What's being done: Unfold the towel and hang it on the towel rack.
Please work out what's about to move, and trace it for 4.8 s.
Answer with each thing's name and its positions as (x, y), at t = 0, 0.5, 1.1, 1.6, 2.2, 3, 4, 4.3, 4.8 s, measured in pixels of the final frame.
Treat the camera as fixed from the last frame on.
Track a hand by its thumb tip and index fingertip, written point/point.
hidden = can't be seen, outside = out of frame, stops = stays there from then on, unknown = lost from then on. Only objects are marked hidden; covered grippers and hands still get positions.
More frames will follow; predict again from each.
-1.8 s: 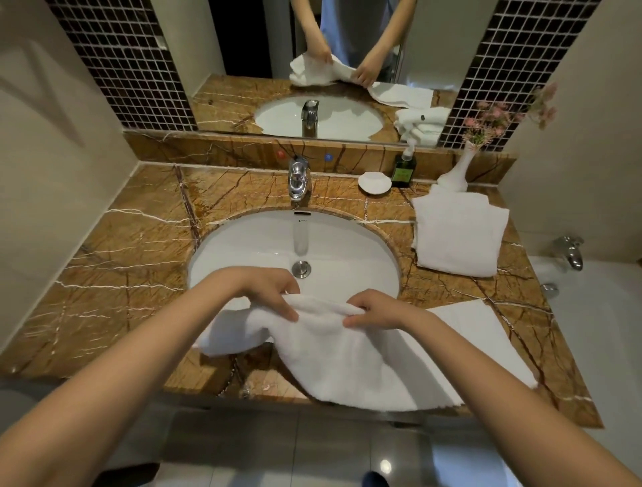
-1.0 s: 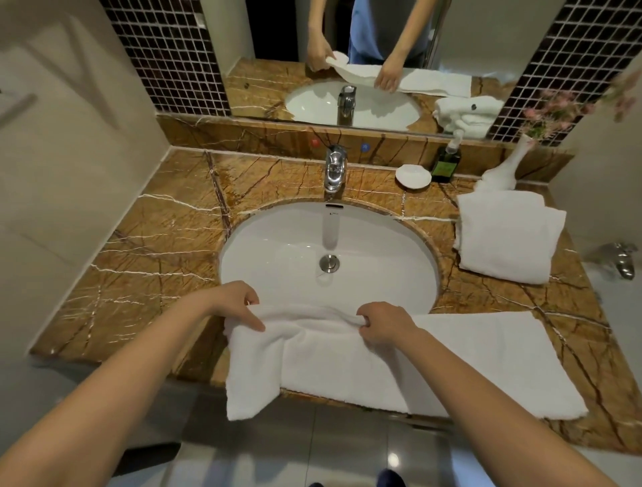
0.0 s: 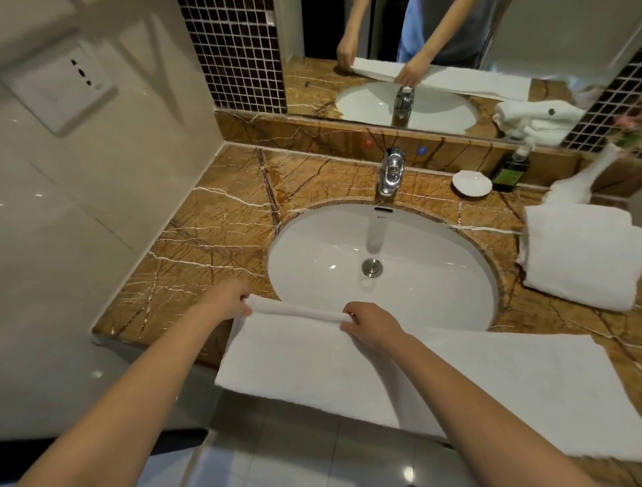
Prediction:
white hand towel: (411, 380) (409, 378) (402, 371) (404, 374) (410, 376) (414, 377) (407, 373) (416, 374) (416, 376)
left hand: (250, 311)/(244, 307) (239, 296)/(241, 298) (386, 364)/(376, 326) (462, 394)/(453, 360) (534, 383)/(527, 373) (562, 349)/(549, 343) (526, 335)/(501, 337) (529, 346)/(500, 348) (499, 330)/(476, 326)
right hand: (343, 323)/(348, 322) (353, 326)/(366, 331) (498, 357)/(507, 334) (514, 379)/(515, 346) (589, 382)/(581, 357) (597, 349)/(594, 344) (575, 342)/(573, 335) (598, 341)/(594, 341) (612, 345)/(604, 344)

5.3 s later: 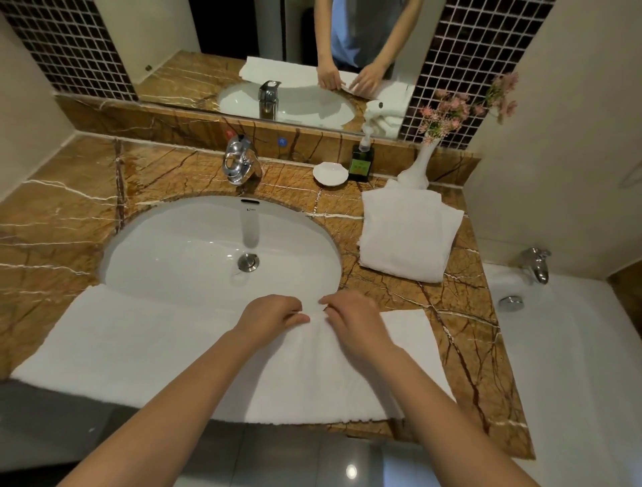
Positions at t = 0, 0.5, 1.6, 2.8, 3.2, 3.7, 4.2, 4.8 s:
white hand towel: (236, 363) (249, 365) (237, 367) (228, 365) (237, 367) (236, 356) (235, 364) (209, 355)
left hand: (309, 313)/(286, 318) (276, 319)/(269, 314) (189, 311)/(159, 311) (58, 290)/(67, 289) (56, 308)/(76, 283) (145, 388)/(118, 373) (195, 397)/(195, 407) (124, 391)/(132, 384)
right hand: (329, 310)/(320, 302) (307, 315)/(307, 315) (249, 313)/(255, 319) (243, 319)/(245, 320) (242, 319)/(245, 320) (240, 316)/(245, 307) (239, 320)/(252, 315) (200, 300)/(223, 284)

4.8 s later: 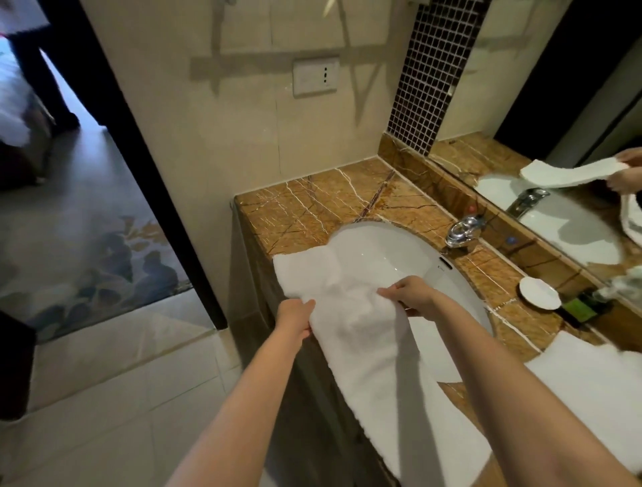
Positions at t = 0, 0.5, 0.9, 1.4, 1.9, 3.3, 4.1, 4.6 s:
white hand towel: (356, 326) (375, 277) (402, 239) (409, 219) (373, 143) outside outside outside
left hand: (312, 302)/(315, 303) (329, 207)/(330, 217) (377, 201)/(372, 166) (385, 146)/(378, 126) (352, 60)/(352, 42) outside outside outside
right hand: (376, 294)/(397, 296) (412, 223)/(411, 235) (450, 187)/(444, 196) (478, 138)/(468, 149) (445, 65)/(445, 77) outside outside outside

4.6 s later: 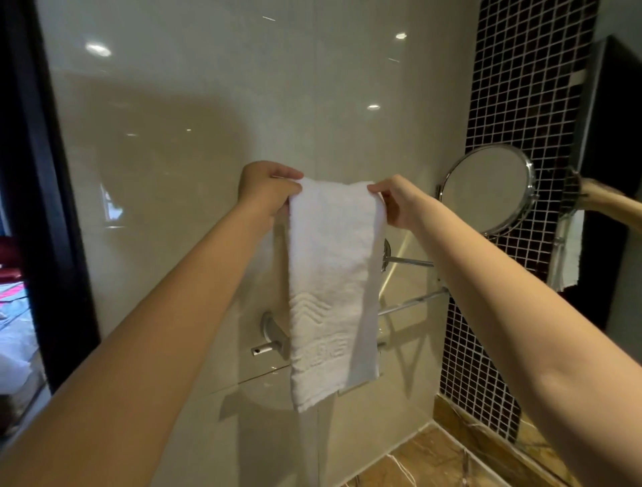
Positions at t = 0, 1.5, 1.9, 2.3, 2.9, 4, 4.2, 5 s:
white hand towel: (335, 286) (337, 384) (346, 392) (349, 396) (347, 395) (350, 398) (356, 406) (362, 414)
left hand: (299, 189)/(301, 172) (298, 322)/(308, 314) (302, 331)/(311, 326) (301, 338)/(306, 338) (308, 329)/(303, 331) (325, 383)/(316, 374) (328, 388)/(329, 386) (340, 411)/(334, 397)
right hand: (367, 194)/(360, 193) (363, 300)/(368, 298) (370, 307)/(377, 312) (369, 307)/(365, 309) (372, 309)/(364, 310) (369, 357)/(373, 354) (375, 366)/(376, 362) (393, 392)/(389, 392)

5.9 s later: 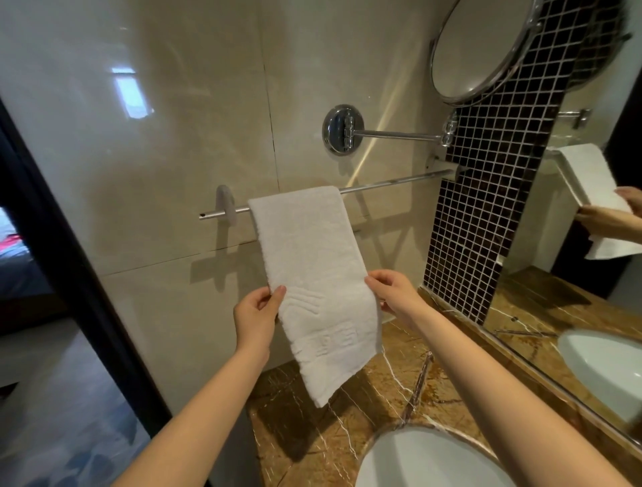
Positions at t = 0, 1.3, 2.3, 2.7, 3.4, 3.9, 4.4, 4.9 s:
white hand towel: (316, 289) (313, 287) (309, 283) (308, 284) (305, 285) (301, 283) (299, 281) (296, 280)
left hand: (281, 286)/(284, 297) (309, 345)/(299, 333) (308, 351)/(296, 347) (299, 359)/(295, 355) (296, 357)/(289, 351) (291, 359)/(288, 345) (286, 357)/(284, 343) (286, 357)/(284, 340)
right hand: (363, 279)/(357, 283) (351, 316)/(349, 306) (352, 345)/(356, 348) (356, 342)/(363, 351) (357, 350)/(357, 355) (355, 347)/(355, 351) (353, 341)/(352, 343) (342, 333)/(347, 326)

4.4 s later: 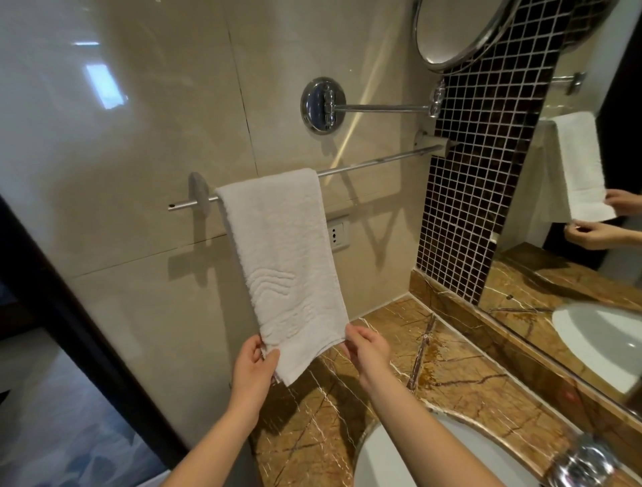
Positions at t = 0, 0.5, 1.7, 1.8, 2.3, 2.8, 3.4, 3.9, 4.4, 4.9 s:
white hand towel: (286, 271) (282, 271) (285, 271) (284, 270) (284, 265) (282, 255) (281, 257) (281, 259) (303, 247) (337, 230)
left hand: (276, 352)/(273, 337) (276, 352)/(273, 334) (292, 365)/(281, 368) (288, 364)/(277, 368) (273, 356)/(279, 355) (254, 302)/(266, 302) (223, 205)/(228, 190) (222, 201)/(220, 202) (249, 193)/(250, 196) (295, 184)/(298, 179)
right hand: (345, 330)/(344, 332) (333, 323)/(339, 315) (330, 320)/(323, 327) (319, 325)/(308, 334) (299, 341)/(289, 342) (282, 340)/(275, 344) (288, 344)/(286, 348) (287, 350)/(285, 356) (311, 333)/(307, 340) (344, 312)/(342, 318)

